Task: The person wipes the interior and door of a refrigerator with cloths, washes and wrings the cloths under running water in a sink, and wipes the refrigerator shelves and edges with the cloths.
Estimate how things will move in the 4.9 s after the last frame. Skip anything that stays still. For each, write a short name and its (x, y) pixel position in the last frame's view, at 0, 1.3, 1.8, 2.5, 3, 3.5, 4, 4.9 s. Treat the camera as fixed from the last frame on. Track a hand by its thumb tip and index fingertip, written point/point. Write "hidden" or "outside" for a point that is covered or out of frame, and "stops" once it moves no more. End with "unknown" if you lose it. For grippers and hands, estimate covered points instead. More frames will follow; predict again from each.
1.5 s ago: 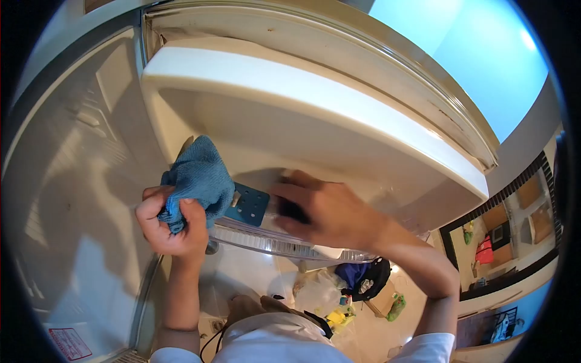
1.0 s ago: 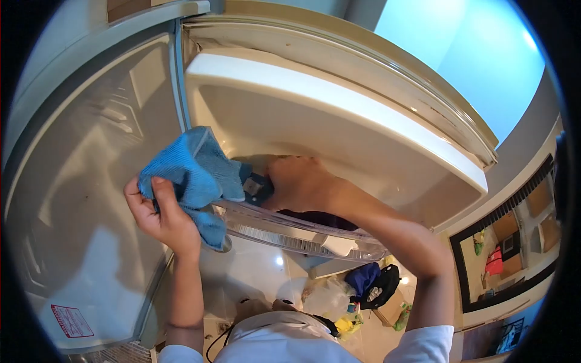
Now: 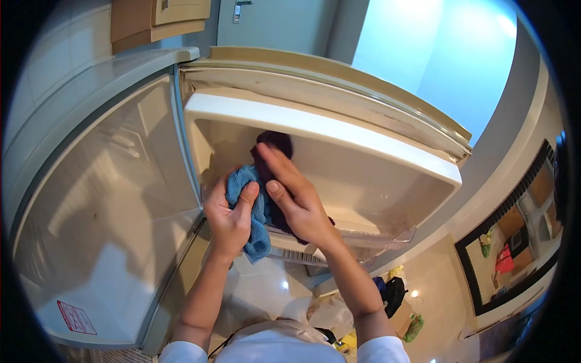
blue microfiber cloth: (251, 207) (250, 211) (221, 211) (250, 223) (265, 235) (269, 237) (186, 272) (245, 297)
dark purple cloth: (277, 181) (294, 185) (386, 202) (365, 209) (367, 204) (360, 209) (391, 193) (247, 224)
teal perforated plastic case: hidden (254, 169) (240, 206) (272, 222) (287, 232) (291, 233) (280, 257) (264, 294)
cream freezer door: (322, 159) (322, 159) (322, 159) (322, 159) (322, 159) (322, 159) (325, 161) (330, 176)
left hand: (253, 181)/(247, 168) (237, 169)/(239, 172) (206, 197)/(195, 187) (266, 216)/(252, 204) (281, 231)/(266, 220) (284, 233)/(268, 223) (149, 257)/(159, 228) (258, 287)/(253, 268)
right hand: (261, 190)/(258, 152) (291, 204)/(305, 156) (417, 191)/(437, 193) (380, 192)/(394, 190) (384, 198)/(390, 181) (357, 209)/(366, 205) (407, 188)/(416, 177) (254, 224)/(261, 203)

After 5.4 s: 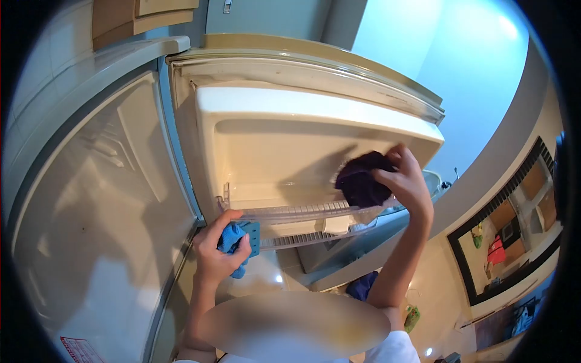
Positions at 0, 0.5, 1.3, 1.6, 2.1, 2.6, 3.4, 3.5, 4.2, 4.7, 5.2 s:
blue microfiber cloth: (231, 242) (232, 236) (230, 224) (229, 221) (224, 217) (221, 216) (228, 220) (228, 221) (232, 226) (211, 206) (213, 197)
dark purple cloth: (365, 179) (279, 186) (268, 180) (288, 176) (234, 170) (298, 173) (371, 181) (385, 179) (354, 182) (231, 158) (407, 162)
teal perforated plastic case: (250, 237) (249, 234) (249, 223) (247, 218) (243, 215) (238, 213) (246, 220) (246, 220) (251, 221) (229, 208) (231, 200)
cream freezer door: (313, 136) (303, 131) (298, 129) (295, 126) (290, 125) (292, 124) (321, 131) (321, 132) (320, 135) (311, 124) (318, 127)
left hand: (243, 234)/(236, 211) (245, 236)/(236, 213) (243, 225)/(233, 202) (240, 221)/(229, 199) (237, 218)/(226, 196) (233, 216)/(222, 194) (233, 216)/(224, 192) (235, 215)/(226, 192) (241, 214)/(232, 193) (216, 201)/(206, 177) (216, 190)/(203, 169)
right hand: (375, 166)/(381, 157) (281, 191)/(289, 184) (281, 182)/(280, 165) (292, 174)/(312, 182) (240, 178)/(248, 178) (322, 167)/(327, 149) (377, 184)/(375, 171) (390, 177)/(387, 164) (358, 189)/(367, 174) (232, 157)/(235, 149) (412, 176)/(419, 151)

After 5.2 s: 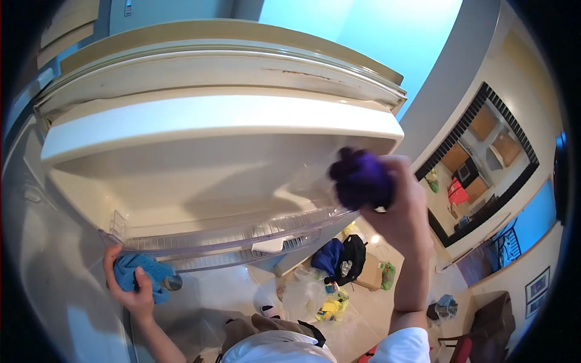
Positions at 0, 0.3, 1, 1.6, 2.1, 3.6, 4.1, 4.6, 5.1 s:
blue microfiber cloth: (138, 274) (135, 276) (142, 287) (139, 295) (141, 296) (146, 280) (142, 281) (139, 279) (137, 278)
dark purple cloth: (361, 180) (305, 194) (436, 211) (416, 204) (389, 196) (183, 156) (388, 157) (344, 164) (214, 197)
cream freezer door: (231, 141) (225, 141) (235, 148) (250, 156) (249, 149) (220, 136) (207, 145) (201, 147) (189, 145)
left hand: (137, 266)/(115, 245) (136, 269)/(114, 249) (142, 282)/(113, 264) (128, 286)/(108, 267) (128, 284)/(105, 266) (147, 273)/(122, 253) (147, 272)/(124, 250) (143, 272)/(122, 250) (149, 273)/(126, 252)
right hand: (369, 195)/(379, 165) (321, 203)/(321, 178) (441, 232)/(451, 210) (410, 216)/(430, 190) (384, 203)/(390, 185) (182, 178)/(197, 146) (405, 165)/(405, 147) (360, 168)/(369, 141) (230, 200)/(231, 189)

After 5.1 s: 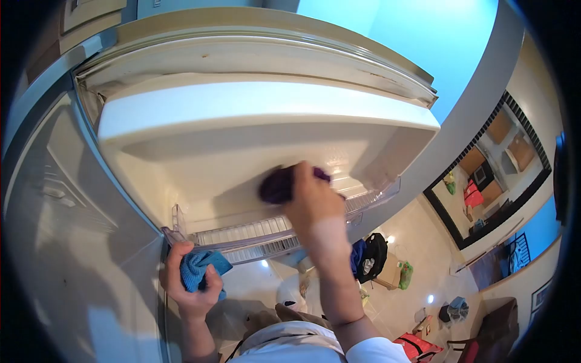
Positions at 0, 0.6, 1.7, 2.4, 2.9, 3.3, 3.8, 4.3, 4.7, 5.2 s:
blue microfiber cloth: (198, 270) (202, 275) (194, 263) (177, 260) (180, 254) (180, 256) (183, 259) (188, 262) (187, 258) (184, 263)
dark purple cloth: (285, 184) (175, 184) (256, 181) (233, 207) (239, 205) (180, 207) (251, 197) (189, 216) (311, 204) (163, 170)
teal perforated plastic case: (218, 263) (217, 264) (213, 254) (191, 251) (194, 251) (196, 250) (198, 250) (206, 254) stops
cream freezer door: (265, 132) (260, 132) (255, 130) (230, 125) (232, 136) (231, 141) (238, 137) (249, 136) (256, 131) (262, 133)
left hand: (211, 264)/(186, 242) (214, 268)/(192, 248) (207, 256)/(182, 237) (193, 258)/(172, 239) (198, 261)/(174, 239) (201, 262)/(172, 239) (198, 258)/(176, 240) (199, 257)/(173, 241) (195, 256)/(170, 238) (194, 258)/(170, 236)
right hand: (300, 188)/(303, 177) (186, 208)/(177, 177) (264, 189)/(266, 171) (227, 197)/(233, 187) (252, 220)/(235, 191) (205, 215)/(191, 209) (302, 210)/(258, 194) (215, 228)/(190, 231) (340, 210)/(311, 222) (201, 182)/(186, 161)

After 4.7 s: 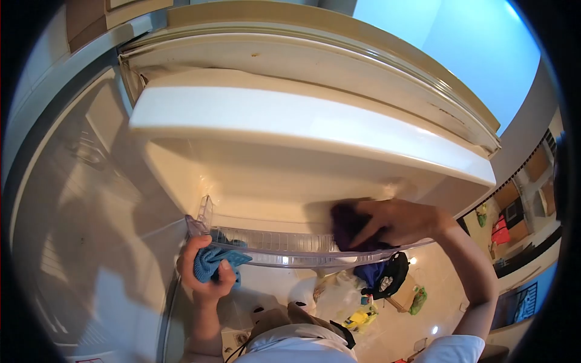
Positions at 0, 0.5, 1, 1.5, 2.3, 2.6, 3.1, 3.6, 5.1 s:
blue microfiber cloth: (217, 260) (213, 263) (226, 278) (226, 273) (230, 263) (239, 267) (244, 269) (242, 264) (272, 284)
dark purple cloth: (355, 227) (209, 174) (320, 221) (382, 210) (311, 202) (416, 187) (328, 162) (384, 187) (404, 181)
teal perforated plastic case: (237, 258) (235, 259) (245, 273) (247, 263) (250, 256) (259, 260) (264, 259) (263, 255) (289, 272)
cream freezer door: (313, 141) (320, 144) (326, 156) (335, 147) (333, 134) (338, 136) (344, 139) (331, 130) (367, 150)
left hand: (226, 258)/(203, 236) (224, 260)/(203, 235) (235, 273)/(215, 248) (236, 261)/(217, 239) (238, 256)/(214, 234) (247, 259)/(223, 241) (248, 259)/(225, 237) (247, 258)/(227, 236) (276, 272)/(258, 252)
right hand: (382, 238)/(351, 245) (249, 192)/(235, 168) (353, 236)/(338, 223) (427, 190)/(423, 164) (334, 203)/(324, 198) (430, 188)/(424, 167) (333, 187)/(320, 167) (393, 186)/(397, 173) (421, 177)/(425, 168)

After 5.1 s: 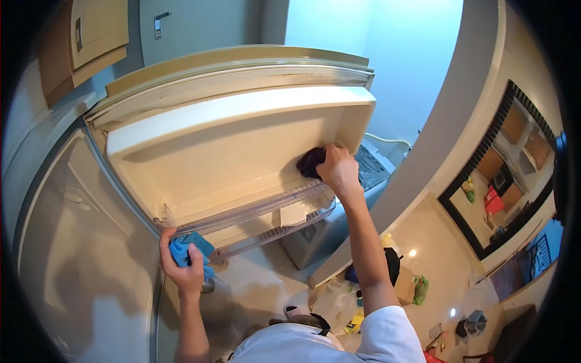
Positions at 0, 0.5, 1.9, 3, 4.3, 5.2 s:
blue microfiber cloth: (187, 255) (192, 258) (220, 199) (225, 198) (220, 188) (163, 241)
dark purple cloth: (312, 162) (271, 165) (312, 166) (394, 132) (318, 243) (302, 237)
teal perforated plastic case: (200, 245) (192, 255) (210, 210) (211, 196) hidden (235, 206)
cream freezer door: (245, 141) (255, 136) (253, 136) (271, 133) (255, 141) (244, 142)
left hand: (190, 245)/(172, 227) (188, 247)/(168, 228) (210, 199)/(196, 193) (215, 182)/(211, 170) (210, 176)/(224, 160) (131, 246)/(118, 234)
right hand: (329, 155)/(331, 146) (281, 158)/(286, 142) (316, 163)/(315, 165) (395, 130)/(404, 115) (308, 236)/(297, 234) (295, 220)/(291, 206)

